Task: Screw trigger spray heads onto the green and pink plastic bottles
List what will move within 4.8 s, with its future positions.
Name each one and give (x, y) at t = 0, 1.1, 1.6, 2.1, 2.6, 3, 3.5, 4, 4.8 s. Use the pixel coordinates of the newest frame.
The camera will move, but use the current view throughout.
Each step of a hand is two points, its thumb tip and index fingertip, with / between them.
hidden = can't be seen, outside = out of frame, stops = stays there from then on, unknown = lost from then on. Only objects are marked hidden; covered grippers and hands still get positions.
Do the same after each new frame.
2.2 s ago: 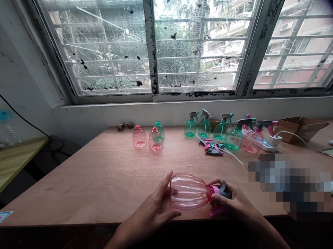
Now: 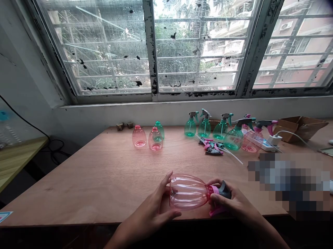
left hand: (177, 215)/(170, 173) (177, 214)/(170, 173) (177, 215)/(169, 173) (177, 214)/(170, 172) (176, 214)/(169, 172) (175, 211)/(171, 172) (177, 214)/(170, 172) (174, 208)/(170, 172) (175, 211)/(169, 173)

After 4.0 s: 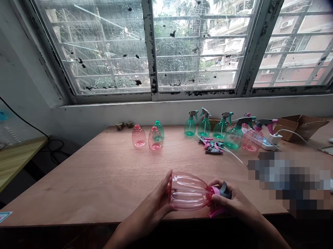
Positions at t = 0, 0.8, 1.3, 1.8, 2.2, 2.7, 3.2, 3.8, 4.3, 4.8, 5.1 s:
pink spray bottle with trigger head: (195, 191) (194, 190) (194, 193) (194, 195) (196, 191) (219, 156) (189, 132) stops
left hand: (174, 207)/(169, 172) (175, 211)/(169, 172) (175, 211)/(169, 173) (178, 217)/(176, 177) (178, 211)/(173, 172) (176, 208)/(171, 173) (177, 213)/(176, 178) (179, 215)/(179, 180) (179, 216)/(180, 182) (180, 214)/(181, 183) (174, 189)/(178, 165)
right hand: (210, 195)/(209, 192) (210, 194)/(209, 194) (215, 182)/(209, 195) (214, 180)/(207, 191) (215, 178)/(207, 183) (247, 160)/(251, 153) (194, 120)/(199, 118) (188, 118)/(192, 114) (206, 124)/(209, 115) (216, 174)/(214, 164) (210, 168)/(211, 155)

